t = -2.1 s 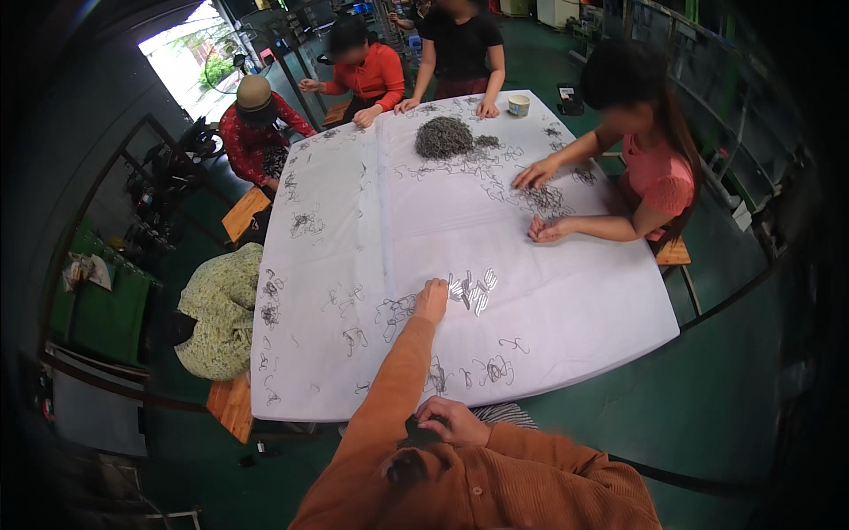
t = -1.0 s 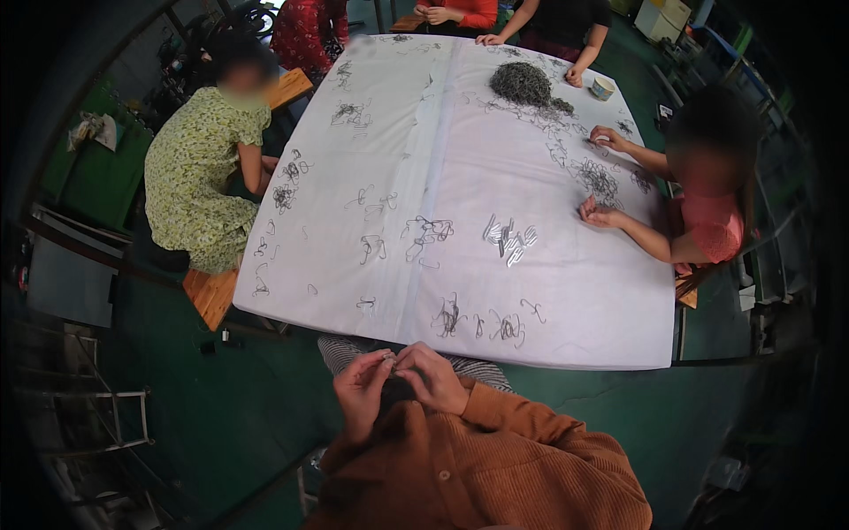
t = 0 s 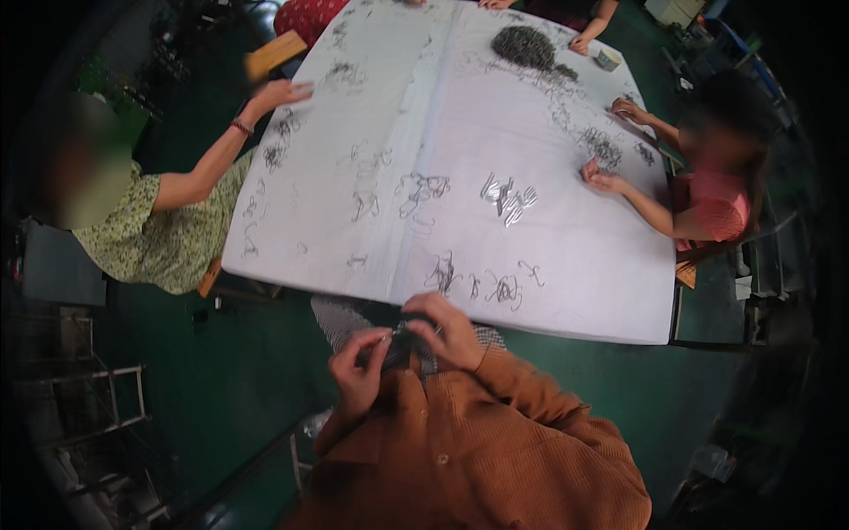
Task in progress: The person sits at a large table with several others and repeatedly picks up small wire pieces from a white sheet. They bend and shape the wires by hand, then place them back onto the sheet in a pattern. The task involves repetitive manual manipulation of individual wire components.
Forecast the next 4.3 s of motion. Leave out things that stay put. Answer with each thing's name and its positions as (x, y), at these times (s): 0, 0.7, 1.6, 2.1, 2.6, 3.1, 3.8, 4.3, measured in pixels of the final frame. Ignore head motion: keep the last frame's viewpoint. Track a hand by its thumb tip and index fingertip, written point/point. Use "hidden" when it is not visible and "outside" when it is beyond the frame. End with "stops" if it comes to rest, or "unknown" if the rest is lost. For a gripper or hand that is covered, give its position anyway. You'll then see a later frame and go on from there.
small bundle of wire hooks: (394, 333) (389, 341) (390, 325) (391, 327) (381, 339) (380, 342) (384, 326) (386, 329)
right hand: (414, 323)/(412, 308) (420, 208)/(417, 206) (395, 261)/(394, 263) (455, 203)/(450, 184) (427, 206)/(428, 203) (402, 186)/(400, 181) (330, 192)/(330, 188) (372, 167)/(355, 148)

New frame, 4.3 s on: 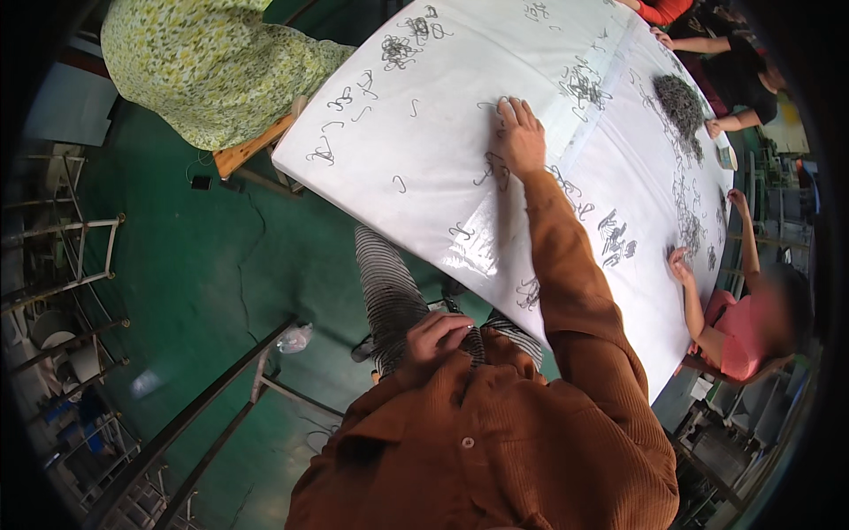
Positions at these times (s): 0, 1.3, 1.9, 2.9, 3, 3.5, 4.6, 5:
small bundle of wire hooks: (472, 323) (475, 333) (475, 336) (465, 329) (465, 330) (465, 325) (467, 338) (472, 357)
bent wire hook: hidden (526, 144) (525, 151) (472, 333) (471, 333) (471, 328) hidden hidden
left hand: (465, 328)/(468, 321) (467, 338)/(471, 330) (465, 339)/(470, 332) (456, 334)/(457, 323) (457, 335)/(457, 324) (457, 331)/(459, 319) (457, 341)/(460, 331) (465, 360)/(468, 344)
right hand: (507, 129)/(501, 100) (545, 138)/(546, 134) (534, 158)/(534, 150) (474, 341)/(478, 338) (474, 339)/(476, 336) (474, 334)/(475, 329) (468, 349)/(474, 345) (473, 369)/(480, 364)

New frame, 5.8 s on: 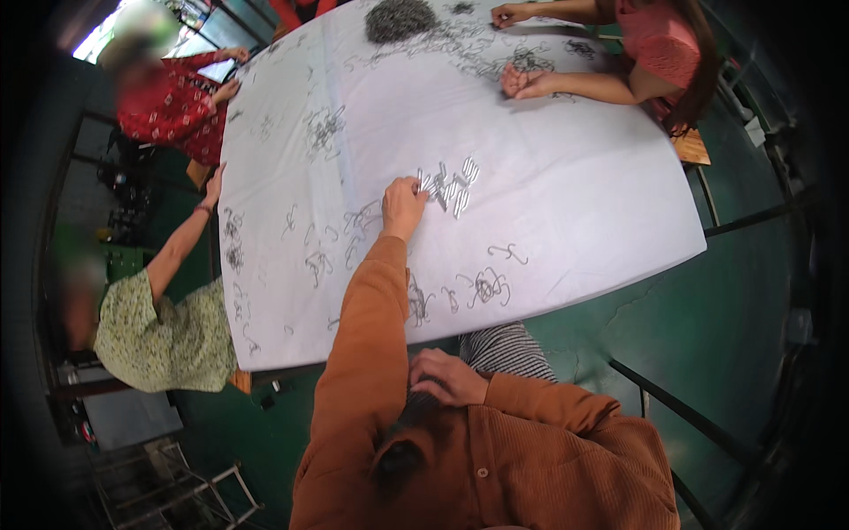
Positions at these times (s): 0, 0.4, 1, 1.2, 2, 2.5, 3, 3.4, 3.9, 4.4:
small bundle of wire hooks: hidden (414, 223) (406, 379) (412, 384) (416, 388) (408, 387) (408, 383) (408, 380) (410, 383) (411, 387)
bent wire hook: hidden hidden (368, 266) (368, 266) (368, 266) (388, 236) (374, 227) (404, 384) (404, 389) hidden
left hand: (419, 193)/(418, 183) (411, 231)/(411, 220) (403, 385)/(396, 374) (406, 390)/(400, 382) stops
right hand: (416, 390)/(417, 383) (417, 382)/(417, 375) (421, 387)/(422, 380) (421, 387)/(423, 381) (425, 378)/(422, 369) (395, 243)/(394, 236) (388, 227)/(382, 228) (414, 378)/(416, 373) (414, 383)/(418, 377) (414, 393)/(420, 384)

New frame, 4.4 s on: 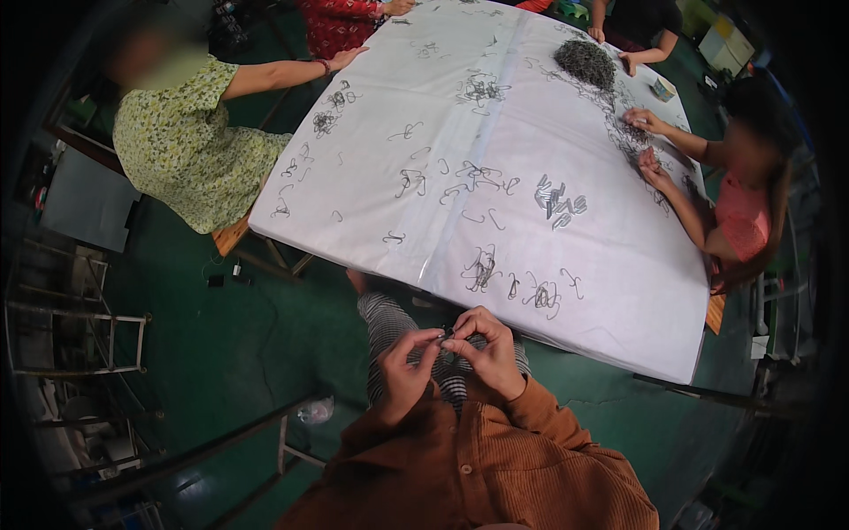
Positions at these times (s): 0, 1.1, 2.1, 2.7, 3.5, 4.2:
small bundle of wire hooks: (444, 338) (537, 208) hidden hidden hidden hidden
small bundle of wire hooks: hidden hidden (504, 209) (432, 322) (439, 327) (444, 333)
left hand: (435, 343)/(435, 332) (526, 215)/(538, 213) (501, 227)/(507, 224) (427, 318)/(423, 309) (434, 330)/(434, 321) (435, 333)/(437, 326)
right hand: (445, 344)/(457, 339) (464, 339)/(474, 337) (453, 337)/(464, 333) (437, 335)/(446, 330) (440, 337)/(447, 324) (493, 184)/(491, 183)

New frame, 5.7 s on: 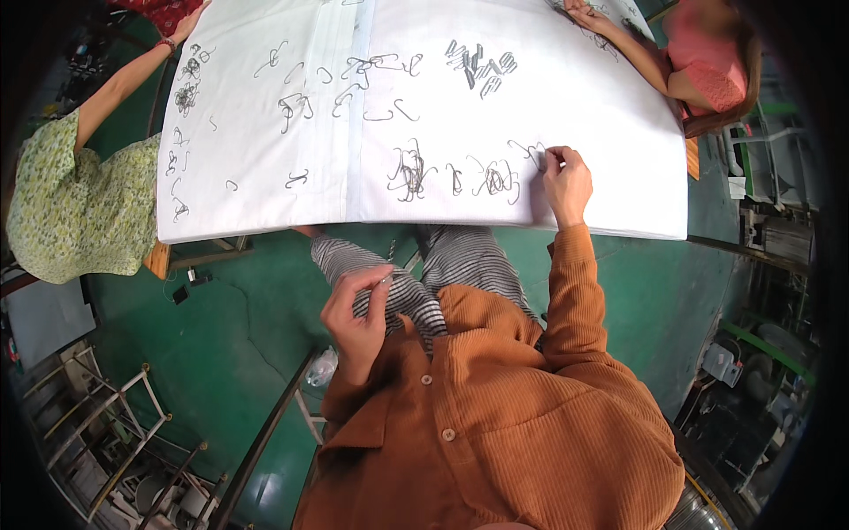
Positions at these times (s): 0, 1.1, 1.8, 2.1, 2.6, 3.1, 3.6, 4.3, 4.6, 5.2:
small bundle of wire hooks: (394, 273) (383, 268) (394, 268) (383, 271) (384, 270) (388, 261) (387, 254) (392, 253) (393, 261) (458, 85)
bent wire hook: (540, 156) (531, 160) (486, 125) (412, 68) hidden hidden hidden hidden hidden hidden
bent wire hook: hidden hidden hidden hidden (369, 95) (387, 174) (393, 254) (394, 251) hidden hidden
left hand: (383, 279)/(382, 273) (373, 279)/(372, 273) (384, 281)/(383, 272) (376, 280)/(374, 274) (380, 282)/(379, 274) (387, 266)/(383, 258) (381, 261)/(377, 252) (386, 265)/(382, 254) (390, 271)/(379, 248) (456, 92)/(452, 87)
right hand: (552, 155)/(551, 156) (535, 162)/(541, 164) (490, 129)/(497, 127) (426, 78)/(426, 73) (372, 102)/(375, 97) (400, 177)/(391, 174) (397, 262)/(400, 257) (400, 258)/(404, 254) (405, 268)/(405, 260) (423, 265)/(424, 260)

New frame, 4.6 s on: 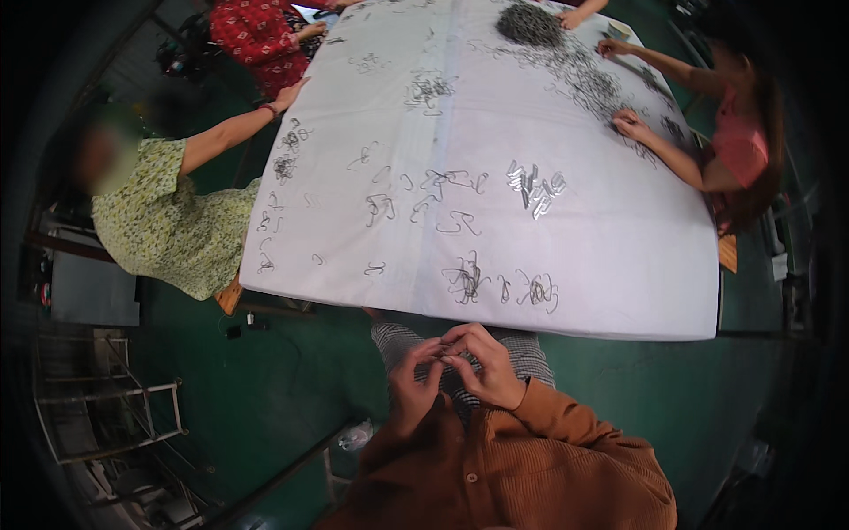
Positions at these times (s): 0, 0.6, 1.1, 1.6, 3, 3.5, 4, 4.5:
small bundle of wire hooks: (443, 350) (516, 202) hidden hidden hidden hidden hidden hidden
small bundle of wire hooks: hidden hidden (517, 212) (454, 331) (441, 342) (442, 347) (444, 342) (431, 349)
bent wire hook: hidden hidden hidden hidden (431, 177) (418, 180) (413, 185) (431, 349)
left hand: (439, 358)/(434, 338) (514, 208)/(511, 203) (516, 221)/(516, 211) (450, 336)/(449, 324) (439, 350)/(435, 341) (439, 351)/(437, 344) (442, 348)/(440, 339) (435, 353)/(432, 348)
right hand: (451, 357)/(452, 351) (467, 357)/(468, 353) (470, 356)/(472, 352) (464, 346)/(464, 343) (467, 200)/(454, 190) (430, 179)/(428, 177) (424, 192)/(418, 185) (434, 346)/(436, 341)

